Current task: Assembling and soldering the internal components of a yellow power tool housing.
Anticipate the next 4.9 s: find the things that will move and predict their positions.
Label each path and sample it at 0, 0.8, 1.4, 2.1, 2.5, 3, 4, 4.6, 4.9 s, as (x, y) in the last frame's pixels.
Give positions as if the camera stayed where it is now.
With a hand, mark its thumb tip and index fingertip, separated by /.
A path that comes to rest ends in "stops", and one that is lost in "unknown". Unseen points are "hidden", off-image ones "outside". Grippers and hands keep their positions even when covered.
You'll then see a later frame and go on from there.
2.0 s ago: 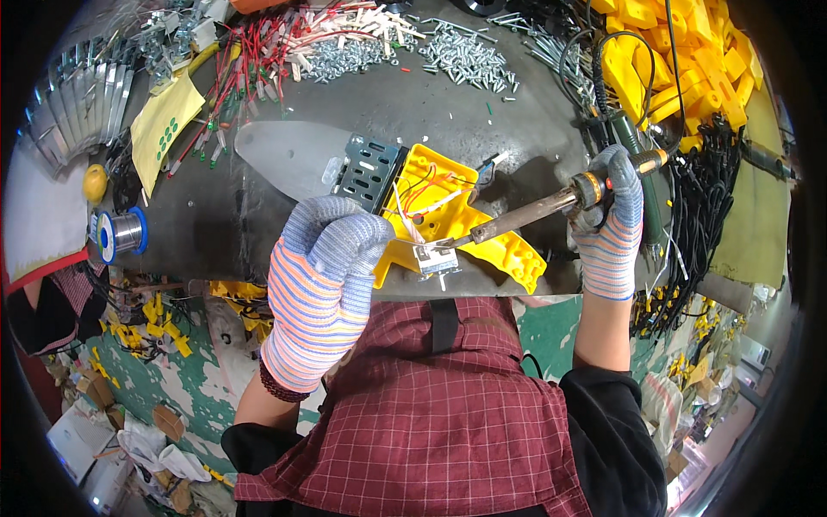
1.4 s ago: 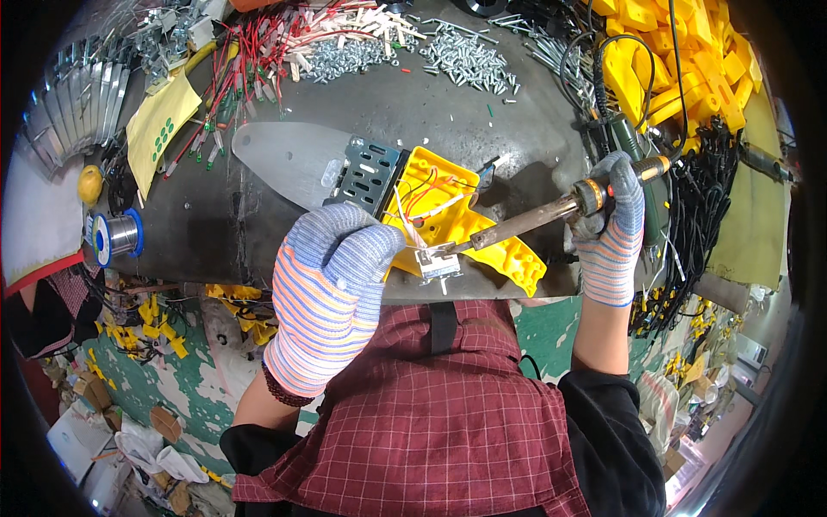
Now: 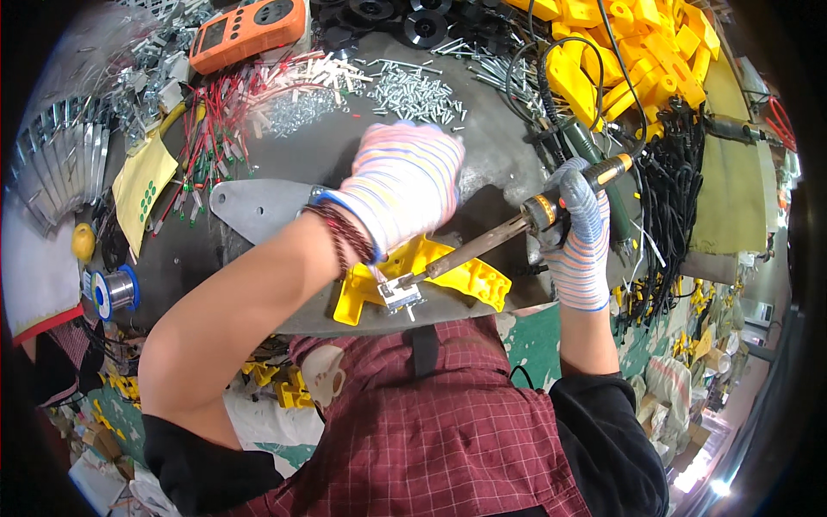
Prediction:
soldering iron: (525, 220) (537, 218) (534, 217) (537, 214) (541, 212) (581, 155) outside (379, 35) (379, 35)
yellow tool housing with metal blade: (394, 258) (394, 258) (394, 258) (394, 258) (394, 258) (394, 258) (394, 258) (394, 258) (376, 293)
black power cord: hidden (509, 280) (509, 280) (509, 280) (509, 280) (509, 280) (509, 280) (509, 280) (439, 270)
left hand: (437, 191)/(427, 171) (413, 190)/(408, 181) (401, 268)/(410, 251) (404, 264)/(417, 241) (408, 267)/(419, 241) (413, 267)/(425, 234) (409, 277)/(428, 244) (395, 270)/(412, 253) (402, 258)/(421, 246)
right hand: (572, 174)/(562, 182) (581, 179)/(574, 183) (580, 176)/(571, 179) (581, 169)/(577, 172) (587, 176)/(576, 168) (648, 126)/(628, 130) outside (481, 200)/(481, 180) (458, 298)/(455, 272)

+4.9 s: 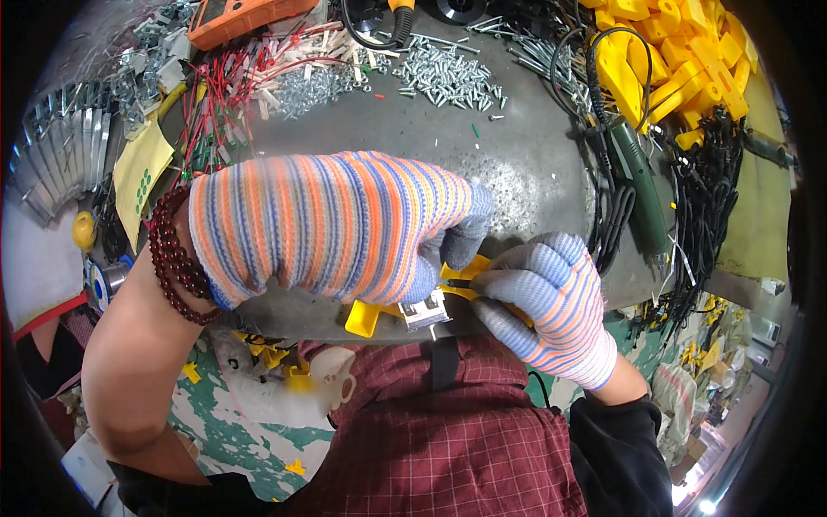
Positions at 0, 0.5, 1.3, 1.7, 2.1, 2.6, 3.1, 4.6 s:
yellow tool housing with metal blade: (394, 306) (394, 296) (450, 258) (412, 241) stops
black power cord: (468, 284) (468, 276) (496, 243) (613, 265) stops
left hand: (427, 271)/(449, 256) (430, 277)/(446, 255) (436, 308)/(450, 278) (428, 332)/(397, 296) (429, 321)/(404, 297) (431, 318)/(408, 302) (434, 312)/(407, 301) (436, 313)/(416, 302)
right hand: (485, 313)/(485, 286) (483, 298)/(492, 268) (502, 266)/(510, 241) (463, 284)/(467, 255) (434, 270)/(443, 250) (432, 281)/(444, 265) (385, 259)/(402, 225) (408, 284)/(426, 265)

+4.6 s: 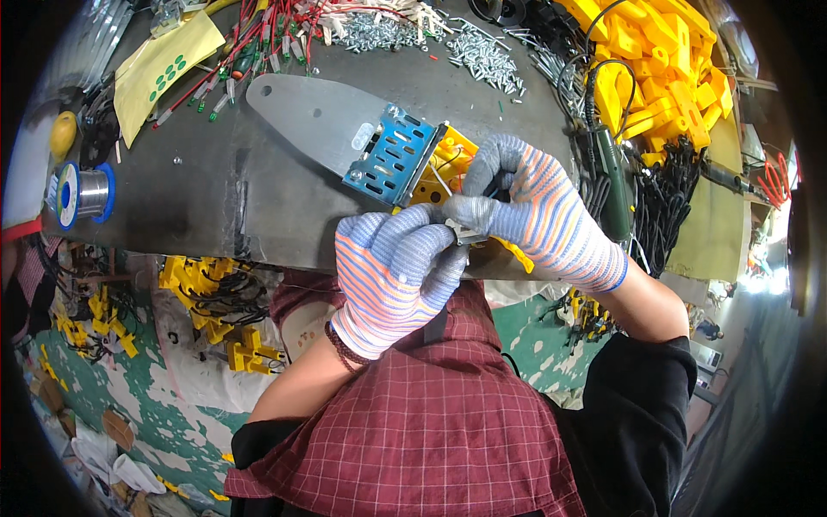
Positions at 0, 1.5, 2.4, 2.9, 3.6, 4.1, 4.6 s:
yellow tool housing with metal blade: (443, 178) (448, 171) (421, 211) (420, 208) (419, 195) (428, 199) (428, 201)
white and metal thermostat switch: (465, 229) (463, 213) (444, 237) (444, 237) (452, 224) (455, 215) (444, 225)
black power cord: (606, 217) (606, 217) (606, 217) (553, 226) (588, 217) stops
left hand: (453, 252)/(447, 232) (350, 175)/(433, 96) (351, 281)/(385, 214) (381, 287)/(393, 233) (374, 266)/(399, 207) (383, 261)/(398, 209) (385, 263)/(406, 204)
right hand: (454, 207)/(465, 196) (496, 227)/(458, 212) (506, 234)/(479, 206) (550, 239)/(566, 214) (426, 249)/(470, 204) (450, 231)/(471, 196) (455, 226)/(444, 200)

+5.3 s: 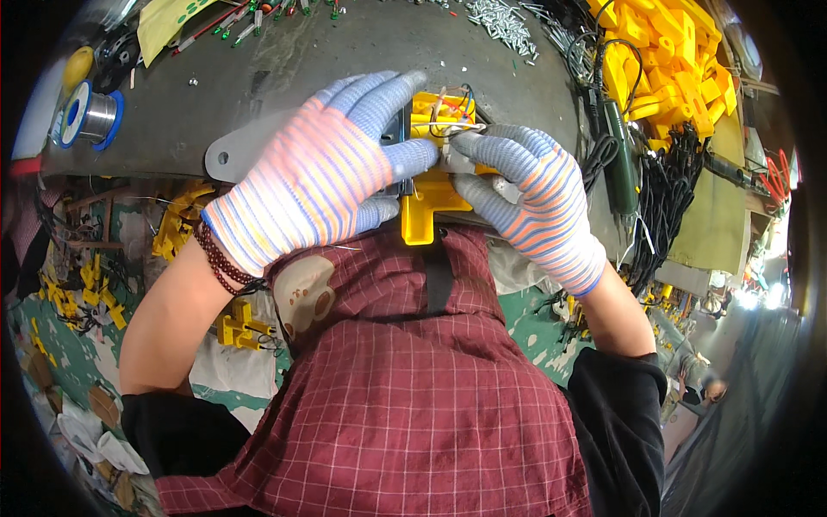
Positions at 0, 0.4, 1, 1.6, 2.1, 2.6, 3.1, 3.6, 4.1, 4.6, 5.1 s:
yellow tool housing with metal blade: (437, 150) (433, 149) (431, 142) (404, 134) (450, 131) (432, 135) (478, 153) (374, 119) (335, 131) (311, 134) (308, 143)
white and metal thermostat switch: (460, 155) (448, 143) (436, 137) (438, 128) (440, 120) (423, 121) hidden hidden hidden hidden hidden
black power cord: (598, 158) (598, 158) (598, 158) (598, 158) (598, 158) (566, 163) (538, 104) (490, 121) (471, 129) stops
left hand: (387, 202)/(419, 144) (385, 188)/(405, 109) (378, 183)/(403, 96) (375, 159)/(375, 95) (419, 172)/(440, 161) (404, 177)/(451, 141) (462, 168)/(441, 116) (337, 119)/(351, 102) (295, 139)/(310, 124) (271, 146)/(284, 127) (260, 154)/(270, 135)
right hand: (467, 179)/(461, 135) (458, 177)/(463, 149) (457, 169)/(449, 144) (405, 193)/(409, 133) (466, 180)/(481, 146) (544, 193)/(566, 162) (532, 113)/(542, 100) (509, 142)/(517, 122) (398, 9)/outside (395, 15)/(389, 2) (489, 78)/(491, 70)

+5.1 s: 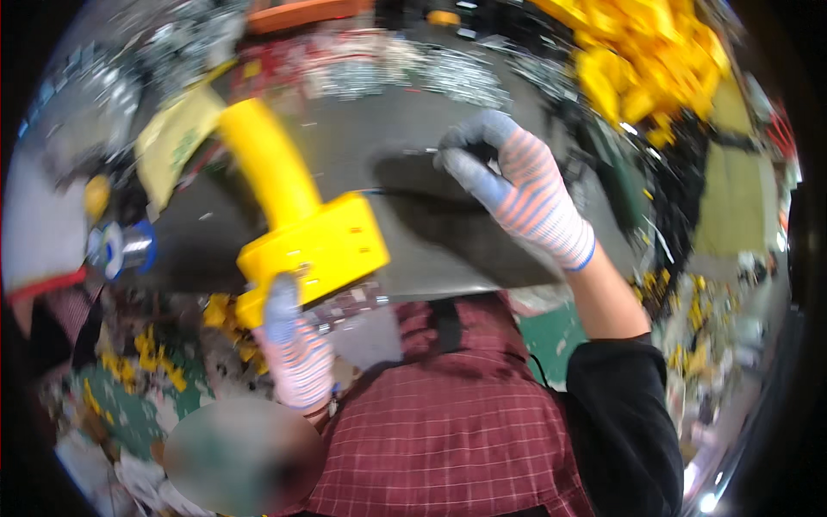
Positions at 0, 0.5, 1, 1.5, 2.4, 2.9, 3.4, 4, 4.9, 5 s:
yellow tool housing with metal blade: (314, 252) (321, 224) (314, 227) (325, 237) (397, 214) (398, 213) (400, 214) (460, 197) stops
green electric screwdriver: (620, 174) (620, 174) (620, 174) (620, 174) (664, 328) (638, 348) (644, 347) (715, 309) (697, 312) (689, 316)
small silver screw: (435, 151) (632, 270) (634, 259) (621, 261) (447, 280) (397, 273) (376, 301) hidden hidden hidden
left hand: (276, 277)/(283, 247) (294, 245)/(307, 219) (284, 248)/(299, 220) (295, 255)/(304, 226) (379, 233)/(377, 207) (383, 231)/(374, 204) (385, 230)/(371, 206) (394, 201)/(362, 165) (419, 258)/(424, 239) (425, 263)/(430, 243)
right hand: (450, 165)/(452, 152) (633, 276)/(637, 269) (634, 261)/(638, 255) (644, 241)/(652, 229) (707, 376)/(779, 177) (698, 375)/(742, 159) (580, 387)/(615, 268) (743, 324)/(756, 167) (723, 386)/(774, 236) (714, 387)/(758, 224)

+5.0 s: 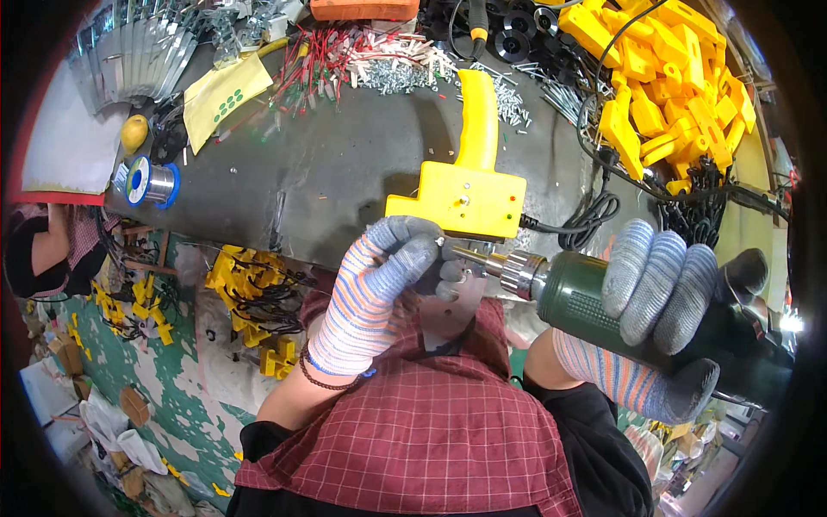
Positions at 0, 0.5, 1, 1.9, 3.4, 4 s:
yellow tool housing with metal blade: (470, 200) (470, 200) (470, 200) (476, 198) (413, 216) (426, 203)
black power cord: (543, 227) (543, 227) (543, 227) (543, 227) (543, 227) (519, 189)
green electric screwdriver: (659, 317) (642, 328) (634, 313) (681, 290) (645, 233) (645, 233)
small silver screw: (441, 242) (447, 250) (460, 227) hidden hidden hidden
left hand: (422, 247)/(431, 232) (429, 255)/(446, 242) (403, 207)/(380, 186) (448, 198)/(412, 195) (401, 256)/(389, 205) (375, 241)/(367, 159)
right hand: (686, 414)/(745, 238) (670, 442)/(715, 290) (658, 383)/(685, 254) (744, 310)/(725, 247) (428, 241)/(408, 195) (554, 210)/(543, 189)

